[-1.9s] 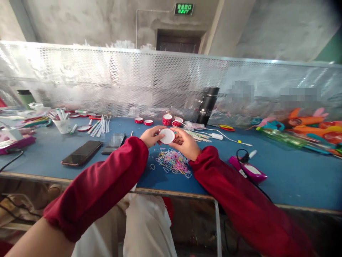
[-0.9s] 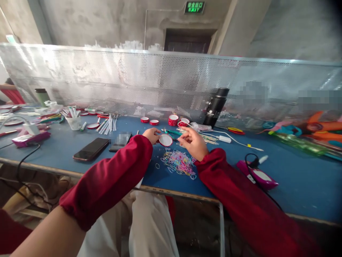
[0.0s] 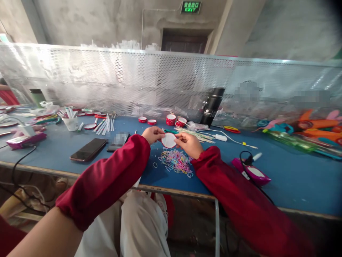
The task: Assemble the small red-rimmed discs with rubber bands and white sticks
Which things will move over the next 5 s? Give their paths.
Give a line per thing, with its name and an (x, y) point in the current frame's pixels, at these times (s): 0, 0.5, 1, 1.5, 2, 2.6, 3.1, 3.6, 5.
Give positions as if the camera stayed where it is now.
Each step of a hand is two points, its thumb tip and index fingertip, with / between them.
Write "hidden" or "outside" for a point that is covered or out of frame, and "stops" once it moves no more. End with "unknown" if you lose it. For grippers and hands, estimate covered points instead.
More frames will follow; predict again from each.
red-rimmed white disc: (169, 140) (170, 140) (171, 142) (171, 143) (173, 138) (172, 134) (172, 135) (170, 135) (161, 145)
left hand: (166, 136)/(164, 135) (166, 134)/(165, 135) (167, 136)/(165, 136) (168, 137)/(165, 137) (170, 138)/(169, 138) (169, 140)/(168, 138) (170, 143)/(170, 130) (165, 137)/(165, 132) outside
right hand: (173, 140)/(174, 137) (174, 138)/(176, 137) (174, 139)/(177, 139) (174, 140)/(177, 141) (178, 137)/(179, 134) (178, 135)/(180, 129) (178, 134)/(179, 131) (176, 136)/(178, 131) (180, 131)/(181, 129)

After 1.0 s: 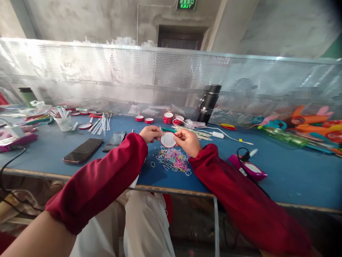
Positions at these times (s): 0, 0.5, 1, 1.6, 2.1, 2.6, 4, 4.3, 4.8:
red-rimmed white disc: (168, 140) (168, 141) (171, 136) (170, 132) (170, 133) (168, 133) (159, 144) stops
left hand: (164, 134)/(162, 135) (165, 135)/(162, 135) (168, 136)/(166, 137) (167, 138)/(165, 136) (167, 141)/(167, 128) (163, 135)/(162, 130) outside outside/(214, 239) (76, 251)/outside
right hand: (171, 137)/(175, 137) (172, 138)/(175, 138) (175, 135)/(176, 132) (175, 133)/(177, 127) (176, 132)/(177, 129) (174, 134)/(176, 129) (178, 129)/(178, 127) (178, 130)/(178, 128) (179, 130)/(177, 130)

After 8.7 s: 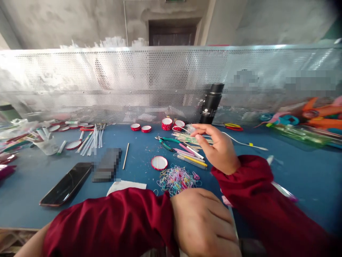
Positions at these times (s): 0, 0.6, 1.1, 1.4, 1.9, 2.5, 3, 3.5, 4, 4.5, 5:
red-rimmed white disc: (159, 163) (159, 163) (161, 162) (170, 151) stops
right hand: (198, 134)/(192, 127) (215, 133)/(211, 124) (188, 131)/(184, 126) (175, 145)/(171, 137) (176, 146)/(175, 145) (176, 145)/(175, 142) (180, 142)/(178, 142) (179, 143)/(177, 141) (179, 143)/(177, 142) (177, 144)/(175, 141) (177, 145)/(178, 145)

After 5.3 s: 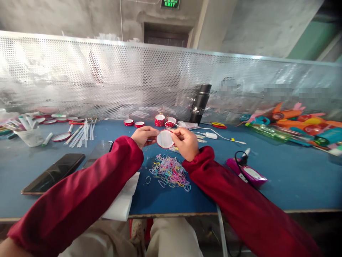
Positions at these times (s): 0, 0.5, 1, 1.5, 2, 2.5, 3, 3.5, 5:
red-rimmed white disc: (165, 139) (164, 139) (170, 135) (169, 138) (170, 137) (165, 134) (159, 137) (151, 135) (149, 157)
left hand: (161, 132)/(157, 133) (162, 132)/(158, 132) (166, 146)/(169, 126) (165, 147)/(170, 132) (166, 147)/(171, 132) (160, 134)/(159, 128) (163, 136)/(159, 133) (156, 133)/(153, 132) (151, 147)/(148, 145)
right hand: (170, 134)/(171, 135) (171, 134)/(171, 136) (175, 131)/(176, 132) (174, 132)/(174, 136) (176, 131)/(175, 134) (173, 130)/(170, 129) (171, 131)/(169, 131) (184, 124)/(184, 121) (183, 145)/(180, 143)

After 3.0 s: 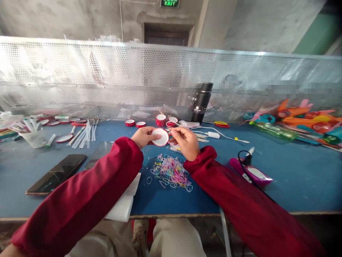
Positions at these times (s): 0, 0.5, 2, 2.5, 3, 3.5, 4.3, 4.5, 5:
red-rimmed white disc: (160, 137) (152, 135) (151, 157) stops
left hand: (164, 136)/(160, 133) (157, 133)/(154, 132) (152, 147)/(149, 145) (151, 146)/(148, 146) (161, 132)/(160, 125) (169, 134)/(171, 136) (167, 135)/(162, 141) (169, 141)/(159, 147) (166, 135)/(161, 142)
right hand: (172, 131)/(170, 131) (185, 123)/(185, 120) (185, 145)/(182, 143) (181, 140)/(184, 144) (166, 139)/(168, 135) (163, 141)/(164, 142) (183, 116)/(183, 112) (206, 103)/(204, 100) (227, 174)/(223, 174)

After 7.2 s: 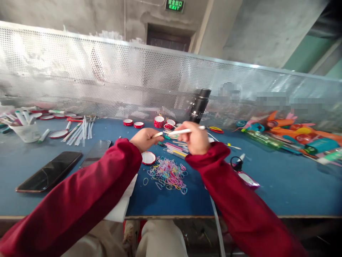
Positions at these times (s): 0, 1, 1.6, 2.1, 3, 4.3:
white marker with black end: (186, 131) (177, 138) (178, 137) (178, 137) (180, 135) (178, 137)
short white stick: (158, 134) hidden hidden hidden (133, 179) (169, 133)
left hand: (161, 137)/(155, 143) (168, 142)/(167, 146) (168, 146)/(166, 149) (170, 149)/(167, 150) (150, 180)/(142, 181) (163, 131)/(167, 136)
right hand: (191, 118)/(185, 127) (163, 137)/(168, 131) (167, 135)/(170, 131) (168, 134)/(170, 130) (171, 133)/(173, 129) (167, 135)/(170, 130)

